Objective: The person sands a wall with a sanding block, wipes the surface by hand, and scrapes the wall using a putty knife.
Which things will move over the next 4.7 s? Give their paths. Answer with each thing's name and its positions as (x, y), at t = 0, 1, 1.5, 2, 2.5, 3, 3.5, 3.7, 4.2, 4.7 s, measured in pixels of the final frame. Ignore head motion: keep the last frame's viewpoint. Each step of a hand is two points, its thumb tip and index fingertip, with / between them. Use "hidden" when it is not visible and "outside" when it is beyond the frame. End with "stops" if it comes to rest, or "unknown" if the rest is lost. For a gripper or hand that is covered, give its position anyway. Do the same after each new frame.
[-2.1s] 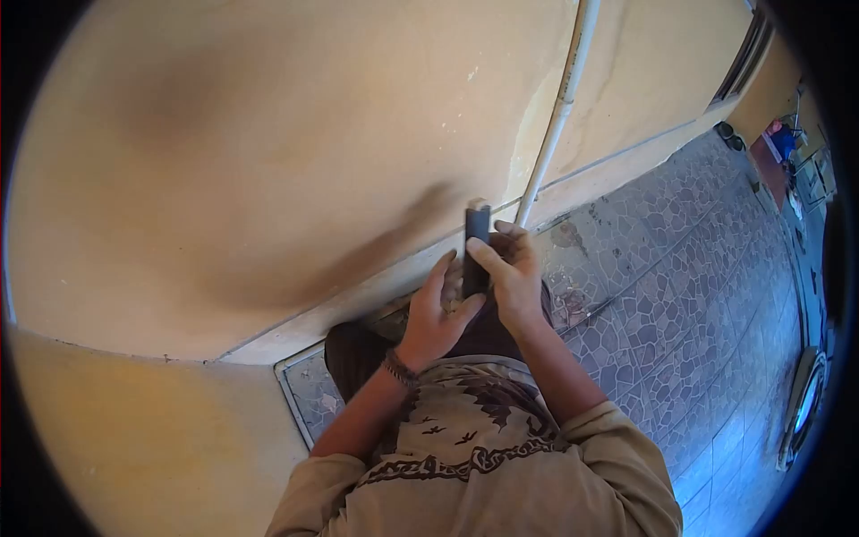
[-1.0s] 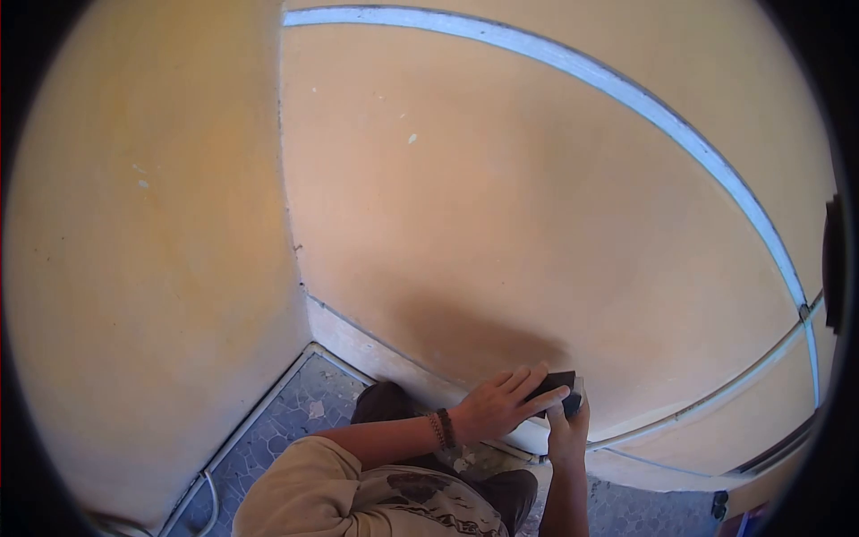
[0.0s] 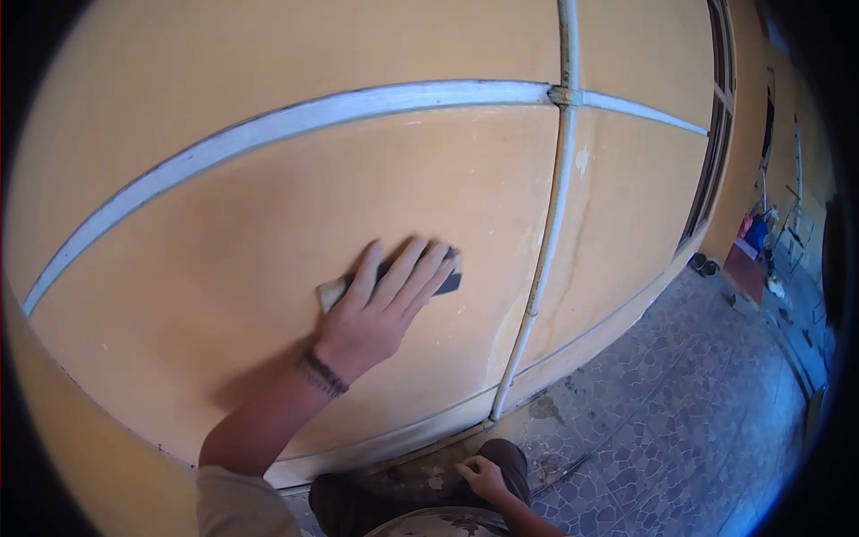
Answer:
wooden sanding block: (387, 279) (452, 297) (461, 245) (459, 166) (444, 144) (426, 120) (431, 147) (462, 349) (536, 405) (632, 417)
black sandpaper sheet: (400, 278) (466, 293) (489, 239) (523, 165) (534, 107) (497, 123) (517, 162) (450, 348) (514, 423) (458, 459)
left hand: (417, 285)/(448, 242) (472, 310)/(497, 275) (491, 254)/(517, 213) (495, 184)/(525, 145) (494, 140)/(525, 105) (473, 205)/(501, 170) (491, 196)/(521, 163) (449, 359)/(474, 335) (459, 311)/(475, 282) (424, 454)/(424, 443)
right hand: (459, 469)/(465, 467) (468, 473)/(473, 472) (470, 476)/(474, 475) (468, 473)/(474, 472) (470, 471)/(475, 470) (469, 470)/(474, 471) (471, 469)/(477, 470) (498, 395)/(510, 390) (582, 338)/(577, 321) (550, 453)/(551, 453)

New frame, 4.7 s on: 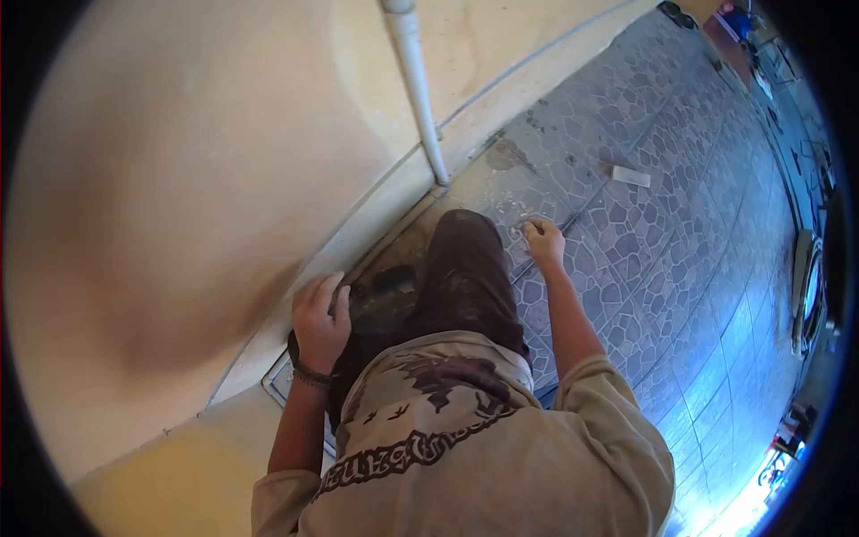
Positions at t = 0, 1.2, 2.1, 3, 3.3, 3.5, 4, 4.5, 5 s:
wooden sanding block: (631, 176) (632, 189) (508, 148) (300, 375) (287, 363) (272, 376) (256, 390) (226, 401) (198, 457)
black sandpaper sheet: (393, 281) (379, 308) hidden (332, 276) (309, 340) (304, 349) (301, 331) (272, 342) (261, 357)
left hand: (344, 292)/(338, 276) (392, 347)/(392, 339) (432, 342)/(434, 340) (348, 287)/(319, 259) (289, 362)/(269, 335) (266, 384)/(263, 345) (268, 380)/(279, 343) (249, 360)/(246, 339) (240, 366)/(244, 326)
right hand: (529, 224)/(530, 222) (624, 198)/(643, 202) (492, 218)/(494, 222) (371, 379)/(379, 324) (330, 372)/(328, 324) (314, 383)/(298, 356) (313, 381)/(288, 364) (284, 402)/(242, 381) (293, 382)/(258, 374)

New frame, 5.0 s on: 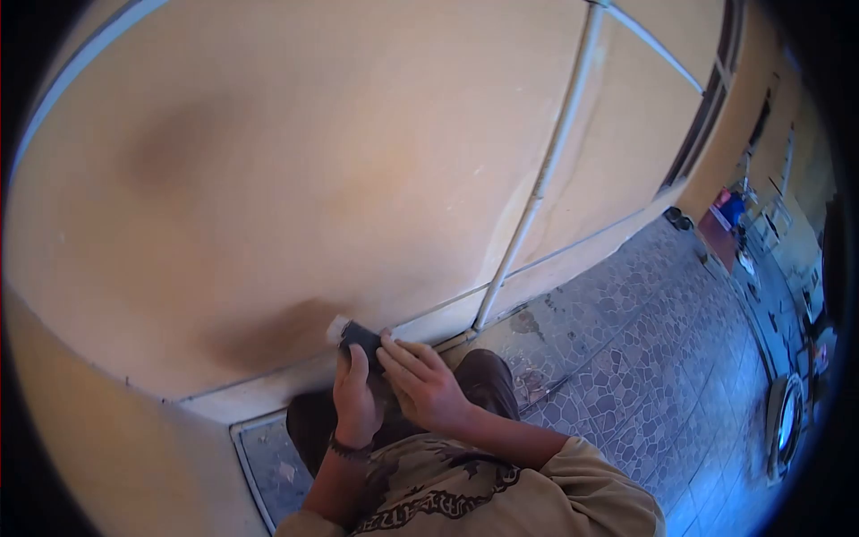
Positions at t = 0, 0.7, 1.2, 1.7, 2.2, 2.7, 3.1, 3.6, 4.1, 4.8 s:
wooden sanding block: (365, 348) (519, 211) (542, 88) (533, 132) (536, 149) (522, 191) (533, 164) (546, 126) (560, 83) (565, 32)
black sandpaper sheet: (369, 352) (518, 222) (542, 100) (532, 143) (533, 160) (519, 199) (530, 171) (545, 131) (559, 87) (561, 39)
left hand: (351, 347)/(365, 325) (206, 95)/(186, 30) (228, 16)/outside (340, 41)/outside (399, 39)/outside (408, 42)/outside (413, 44)/outside (422, 50)/outside (406, 26)/outside (290, 77)/(290, 21)
right hand: (394, 377)/(383, 350) (498, 234)/(529, 213) (519, 98)/(541, 91) (514, 135)/(528, 139) (521, 151)/(536, 146) (510, 187)/(520, 176) (537, 86)/(559, 82) (534, 89)/(556, 74) (541, 73)/(552, 77) (552, 25)/(569, 27)

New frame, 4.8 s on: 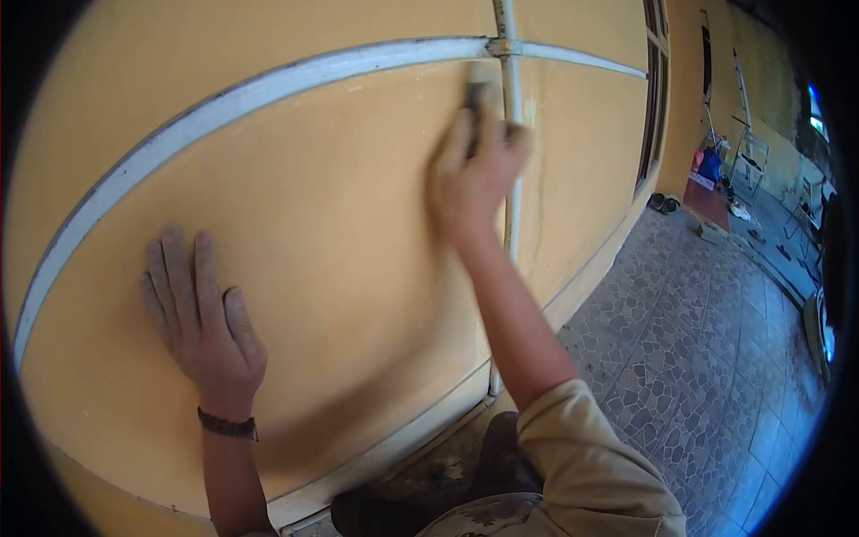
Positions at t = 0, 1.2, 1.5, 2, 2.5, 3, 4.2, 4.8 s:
wooden sanding block: (479, 114) (407, 105) (310, 170) (425, 102) (274, 162) (349, 134) (329, 239) (395, 187)
black sandpaper sheet: (476, 125) (427, 107) (326, 159) (443, 112) (292, 151) (364, 119) (338, 219) (411, 175)
left hand: (222, 288)/(199, 233) (192, 264)/(164, 208) (172, 302)/(147, 254) (129, 342)/(102, 303) (136, 382)/(98, 350) (136, 399)/(91, 371) (170, 198)/(140, 165) (167, 189)/(143, 159)
right hand: (462, 112)/(482, 105) (405, 137)/(376, 101) (345, 189)/(298, 185) (426, 150)/(412, 109) (217, 236)/(242, 184) (289, 187)/(326, 144) (323, 304)/(314, 275) (337, 236)/(375, 184)

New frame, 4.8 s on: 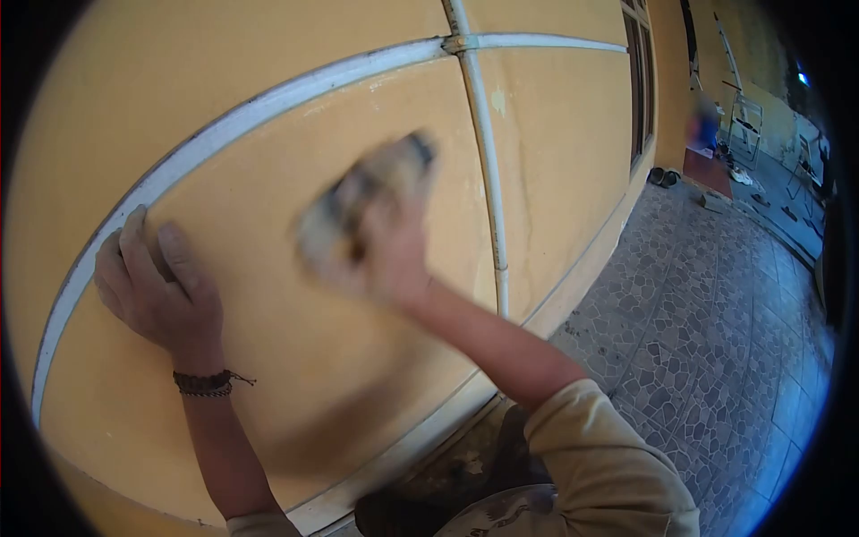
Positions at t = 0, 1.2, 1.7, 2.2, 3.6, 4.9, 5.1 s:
wooden sanding block: (366, 197) (407, 218) (424, 251) (413, 268) (318, 310) (326, 318) (327, 320)
black sandpaper sheet: (380, 184) (420, 207) (438, 245) (430, 264) (332, 325) stops
left hand: (160, 226)/(136, 203) (180, 221)/(144, 204) (182, 211)/(141, 200) (367, 327)/(333, 289) (323, 313)/(324, 317) (329, 330)/(339, 317) (324, 314)/(324, 314)
right hand: (319, 249)/(346, 197) (352, 284)/(372, 237) (395, 289)/(417, 247) (417, 288)/(415, 257) outside outside (421, 424)/(422, 401)

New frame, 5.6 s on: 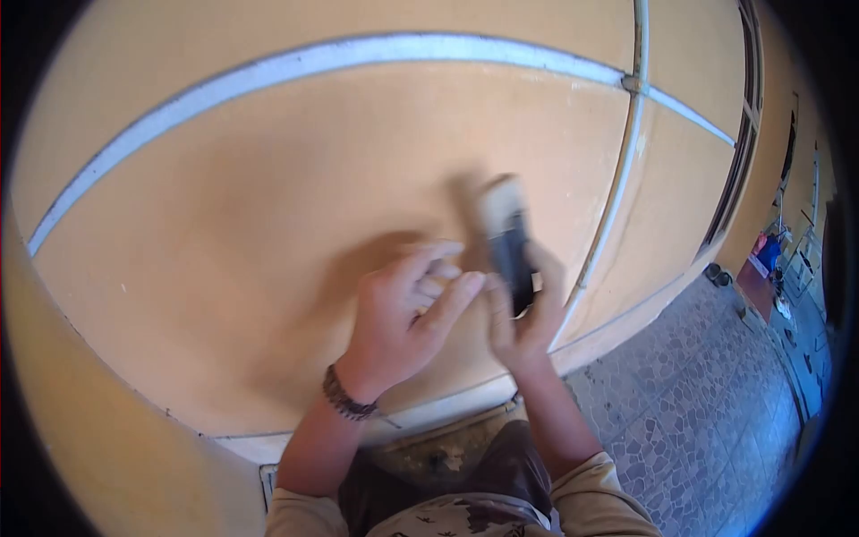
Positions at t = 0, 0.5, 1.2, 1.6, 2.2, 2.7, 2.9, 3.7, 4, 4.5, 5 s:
wooden sanding block: (509, 244) (526, 127) (481, 143) (210, 268) (193, 287) (125, 280) (178, 325) (139, 307) (149, 318) (182, 347) (152, 342)
black sandpaper sheet: (513, 266) (525, 145) (482, 162) (219, 283) (200, 301) (131, 294) (181, 339) (146, 320) (158, 333) (191, 358) (161, 350)
left hand: (462, 284)/(456, 260) (207, 155)/(166, 125) (180, 300)/(136, 276) (201, 344)/(165, 301) (226, 314)/(180, 296) (157, 299)/(120, 295) (201, 345)/(166, 336) (167, 323)/(131, 315) (174, 332)/(142, 325) (196, 346)/(166, 337) (169, 342)/(128, 336)
right hand: (492, 277)/(531, 245) (504, 142)/(528, 128) (460, 160)/(487, 141) (224, 310)/(213, 273) (353, 234)/(343, 197) (364, 251)/(353, 219) (366, 251)/(355, 218) (363, 252)/(354, 221) (368, 253)/(359, 222) stops

